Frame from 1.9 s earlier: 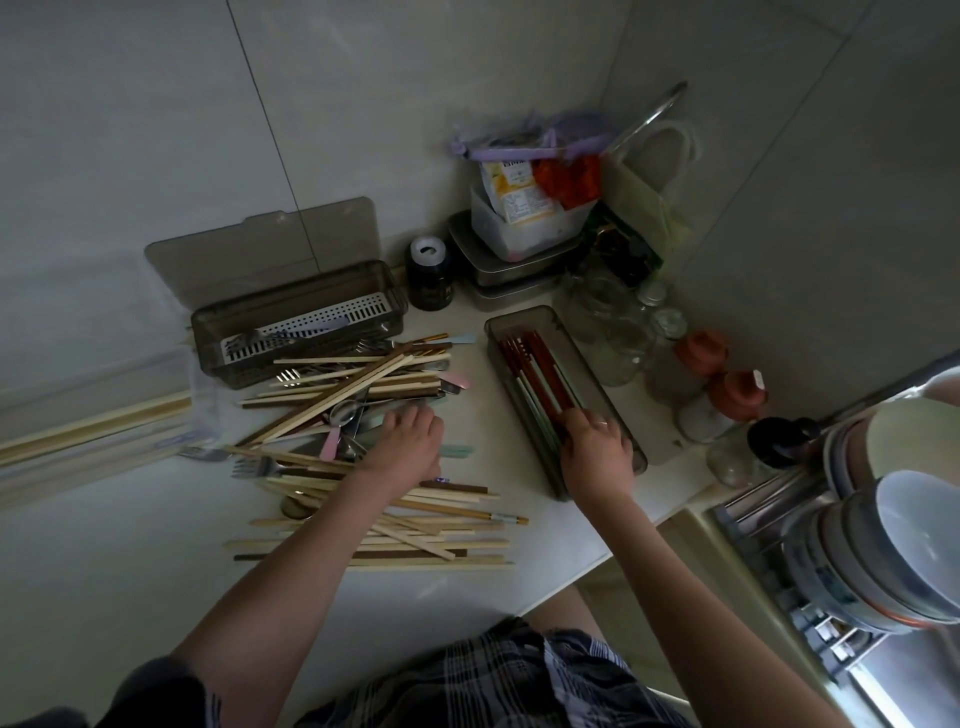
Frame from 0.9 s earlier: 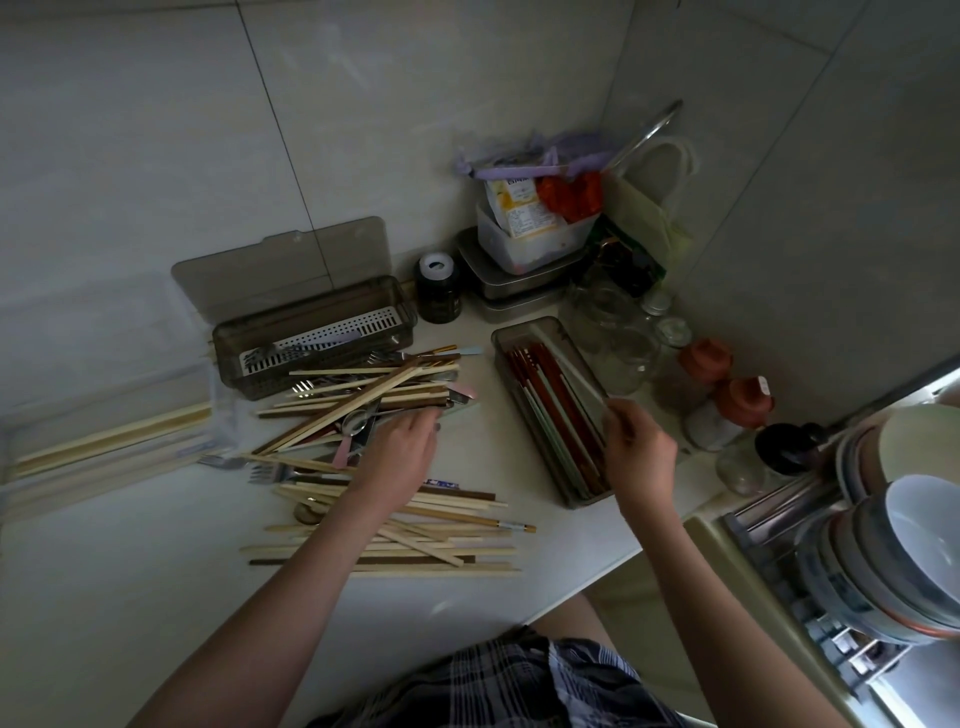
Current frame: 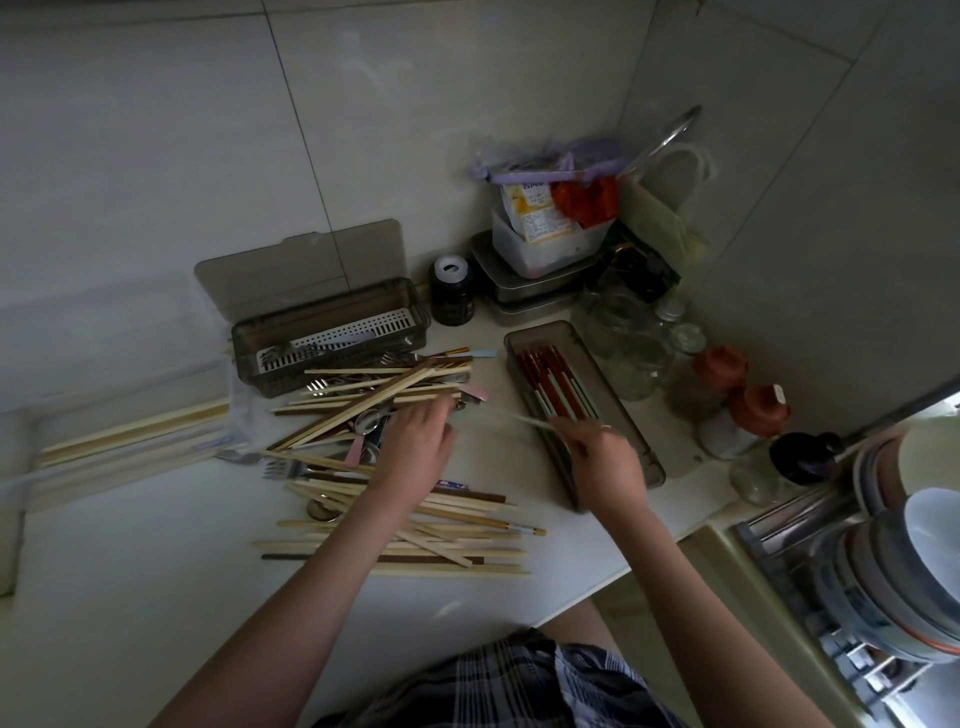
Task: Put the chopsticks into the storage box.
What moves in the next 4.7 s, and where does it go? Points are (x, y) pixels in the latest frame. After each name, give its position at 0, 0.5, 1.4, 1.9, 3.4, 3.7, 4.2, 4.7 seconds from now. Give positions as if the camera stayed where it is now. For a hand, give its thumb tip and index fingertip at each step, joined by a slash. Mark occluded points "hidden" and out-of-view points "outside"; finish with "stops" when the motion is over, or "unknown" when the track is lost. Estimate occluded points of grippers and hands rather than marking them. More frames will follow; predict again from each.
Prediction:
mint green chopstick: (528, 420) (572, 429) (583, 438) (583, 438) hidden hidden hidden hidden
mint green chopstick: hidden (433, 431) (484, 435) (582, 386) (584, 440) stops
left hand: (455, 433)/(454, 411) (410, 442)/(414, 426) (463, 443)/(462, 442) (399, 446)/(400, 417) (442, 493)/(454, 471) (409, 438)/(385, 384) (408, 467)/(408, 449) (362, 427)/(353, 411)
right hand: (574, 436)/(549, 414) (615, 463)/(589, 438) (508, 447)/(500, 422) (630, 425)/(628, 414) (532, 409)/(522, 411) (486, 407)/(479, 410) (463, 420)/(443, 395) (460, 461)/(424, 444)

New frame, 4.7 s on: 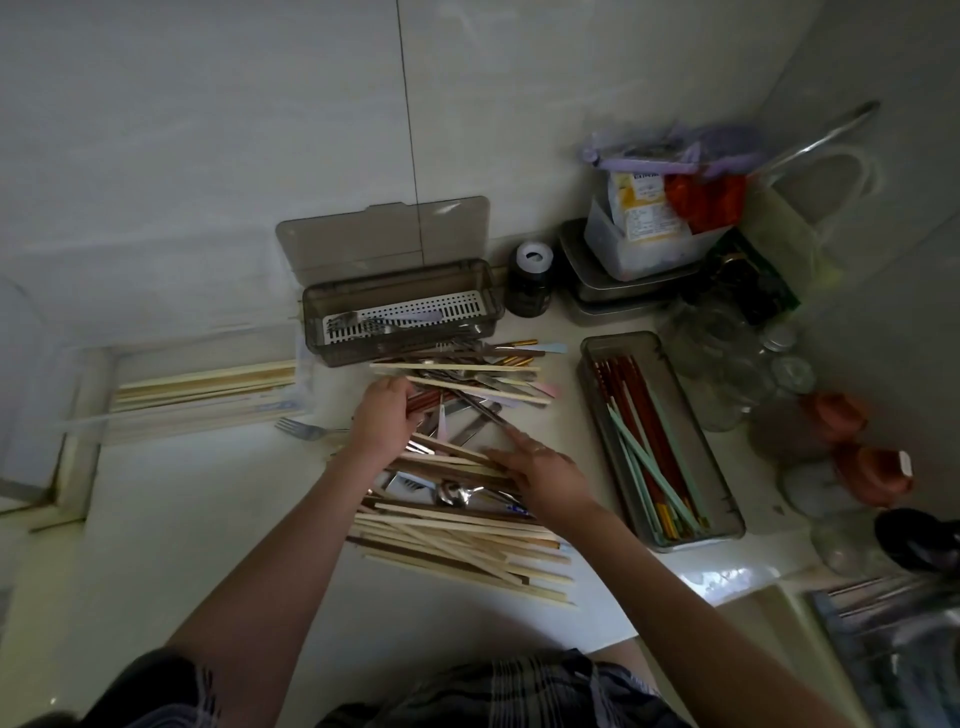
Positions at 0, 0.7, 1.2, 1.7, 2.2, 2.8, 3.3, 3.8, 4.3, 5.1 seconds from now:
mint green chopstick: hidden hidden (394, 364) (413, 384) (559, 362) (629, 437) hidden hidden hidden hidden
red chopstick with yellow end: hidden (419, 382) (410, 370) (401, 379) (458, 419) (475, 432) (486, 440) (673, 367) (652, 424) hidden
red chopstick with yellow end: hidden (418, 387) (410, 377) (404, 398) (458, 441) (474, 446) (482, 448) (480, 437) (483, 418) (603, 399)
left hand: (420, 413)/(412, 395) (402, 386)/(407, 385) (367, 366)/(366, 374) (364, 376)/(363, 390) (405, 428)/(409, 428) (419, 445)/(426, 430) (428, 451)/(432, 434) (420, 442)/(424, 428) (426, 431)/(423, 412) (454, 427)/(454, 405)
right hand: (517, 467)/(481, 443) (523, 471)/(486, 449) (517, 452)/(490, 439) (448, 394)/(439, 372) (585, 399)/(580, 359) (653, 458)/(649, 433) (541, 425)/(531, 399) (700, 441)/(690, 378) (680, 476)/(662, 472) (630, 421)/(608, 397)

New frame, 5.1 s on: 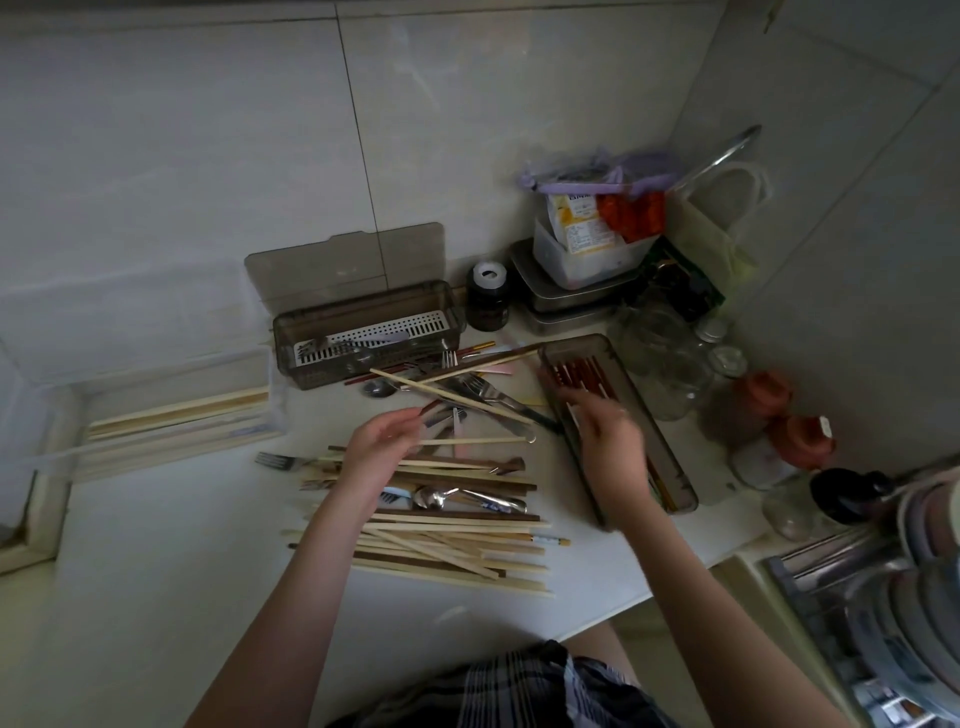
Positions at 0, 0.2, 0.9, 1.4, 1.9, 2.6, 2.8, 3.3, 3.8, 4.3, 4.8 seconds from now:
red chopstick with yellow end: (558, 393) (612, 411) hidden hidden hidden hidden hidden hidden hidden hidden hidden
red chopstick with yellow end: (427, 408) (420, 411) (415, 411) (414, 416) (416, 415) (413, 385) (415, 393) (519, 364) (602, 422) hidden hidden
left hand: (424, 431)/(423, 412) (400, 430)/(405, 418) (401, 423)/(393, 428) (391, 430)/(385, 434) (398, 429)/(387, 421) (362, 364)/(361, 370) (387, 364)/(359, 378) (442, 368)/(434, 331) (435, 423)/(464, 389) (402, 445)/(422, 438) (428, 386)/(443, 364)
right hand: (583, 410)/(563, 391) (651, 447)/(627, 413) (595, 453)/(583, 441) (598, 450)/(582, 418) (596, 459)/(582, 425) (579, 431)/(561, 404) (550, 414)/(532, 390) (586, 411)/(561, 389) (637, 460)/(617, 451) (559, 408)/(545, 391) (527, 397)/(500, 353)

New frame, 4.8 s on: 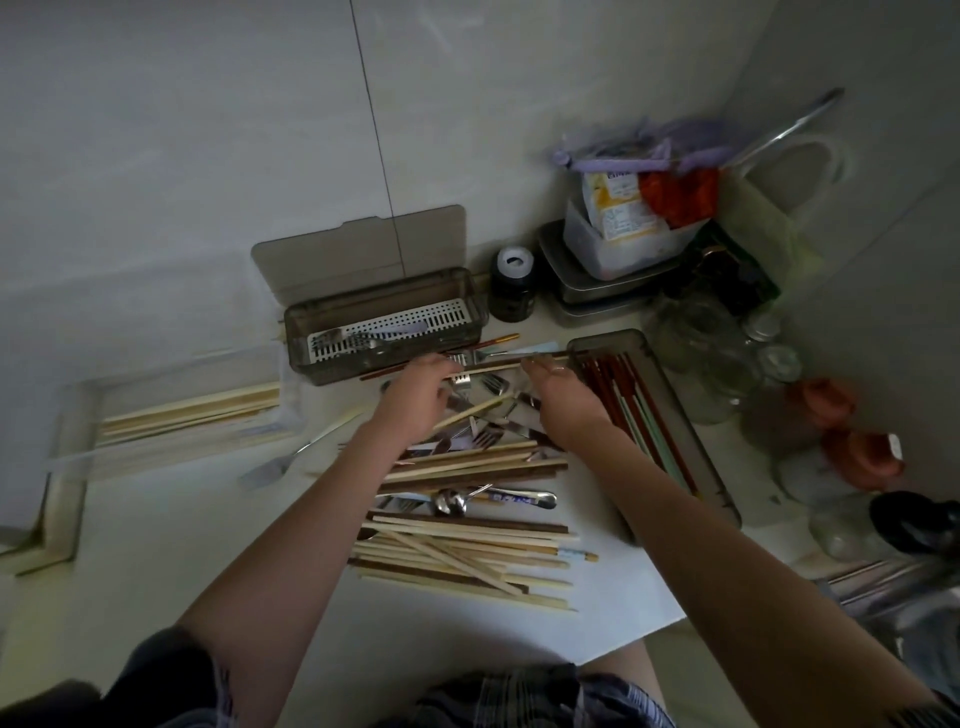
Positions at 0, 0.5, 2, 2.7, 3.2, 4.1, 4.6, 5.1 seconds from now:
red chopstick with yellow end: (439, 357) (439, 357) (476, 358) (640, 429) hidden hidden hidden hidden
pile of wooden chopsticks: (462, 533) (462, 533) (462, 533) (462, 533) (462, 533) (454, 522) (456, 506) (447, 486)
left hand: (448, 386)/(464, 362) (453, 413)/(466, 376) (427, 368)/(433, 360) (471, 372)/(469, 365) (531, 407)/(543, 383) (489, 584)/(507, 475) (487, 588)/(503, 472) (481, 531)/(484, 420)
right hand: (554, 399)/(525, 350) (521, 361)/(498, 320) (534, 352)/(503, 338) (681, 497)/(658, 462) (599, 418)/(595, 376) (659, 485)/(649, 443) (504, 548)/(501, 512) (516, 497)/(523, 440)

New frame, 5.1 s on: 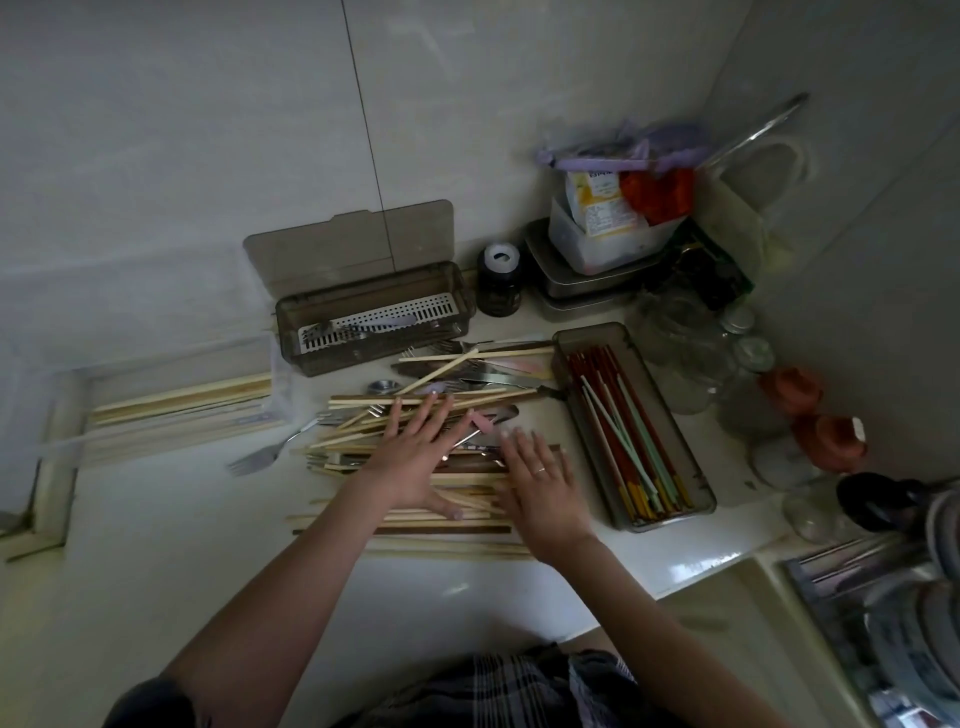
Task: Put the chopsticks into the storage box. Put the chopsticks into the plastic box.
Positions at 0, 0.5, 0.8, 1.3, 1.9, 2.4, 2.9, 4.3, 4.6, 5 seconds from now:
smoky gray storage box: (633, 425) (641, 423) (658, 422) (658, 424) (655, 424) (639, 435) stops
clear plastic box with hinged lid: (173, 404) (173, 404) (173, 404) (173, 404) (173, 404) (173, 404) (173, 404) (181, 510) (255, 543) (272, 533)
pile of wooden chopsticks: (435, 473) (428, 474) (430, 460) (430, 460) (430, 460) (430, 460) (438, 459) (431, 422) (439, 420) (427, 420)
left hand: (467, 515)/(471, 408) (479, 555)/(489, 463) (480, 529)/(480, 451) (476, 501)/(484, 444) (475, 509)/(482, 444) (476, 508)/(481, 442) (376, 477)/(363, 432) (211, 550)/(228, 515) (294, 596)/(308, 557) (310, 563)/(332, 544)
right hand: (501, 479)/(508, 427) (624, 492)/(626, 415) (633, 490)/(645, 414) (618, 473)/(640, 410) (626, 480)/(625, 469) (604, 464)/(610, 444) (483, 478)/(463, 446) (414, 453)/(362, 419) (442, 456)/(412, 430) (479, 424)/(480, 406)

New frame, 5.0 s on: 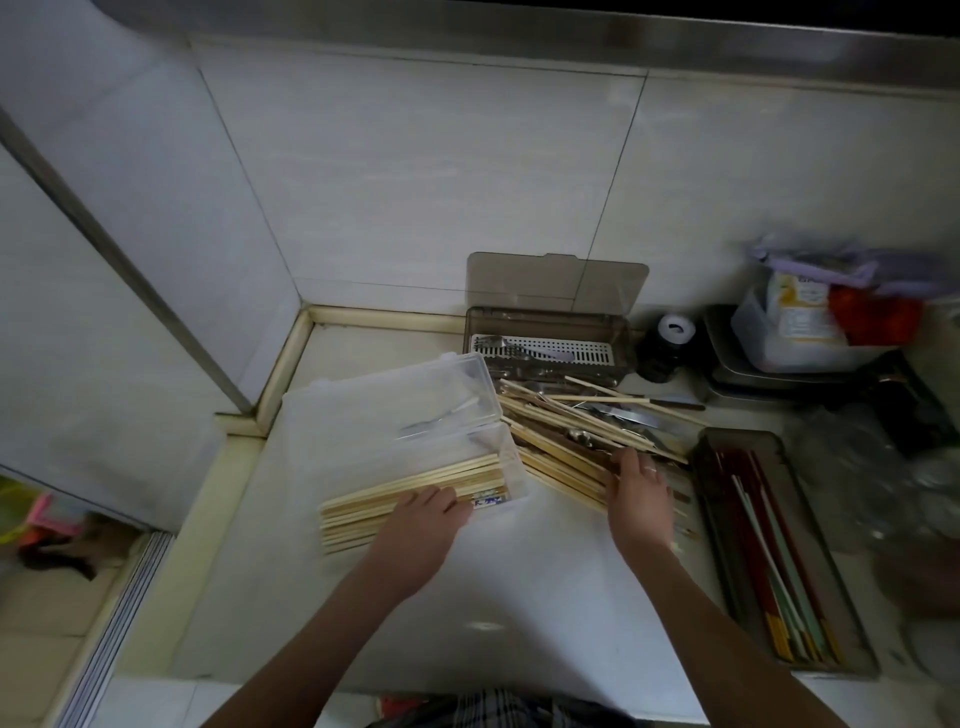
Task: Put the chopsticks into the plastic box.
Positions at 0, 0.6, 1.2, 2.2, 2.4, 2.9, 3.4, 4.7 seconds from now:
dark brown chopstick: hidden (537, 431) (415, 502) (445, 516) stops
light bamboo chopstick: hidden hidden (559, 454) (554, 377) (508, 459) (447, 497) hidden hidden
light bamboo chopstick: hidden hidden hidden hidden hidden (566, 493) (582, 442) (440, 478)
left hand: (444, 531)/(460, 524) (457, 478)/(452, 461) (400, 501)/(409, 497) (418, 468)/(424, 444) (441, 462)/(449, 426) (409, 496)/(429, 490) (398, 490)/(410, 466) (392, 495)/(402, 470)
right hand: (612, 472)/(616, 457) (579, 447)/(581, 443) (593, 469)/(592, 460) (635, 442)/(624, 419) (575, 455)/(563, 448) (574, 509)/(585, 496) (615, 477)/(610, 471) (619, 478)/(618, 479)

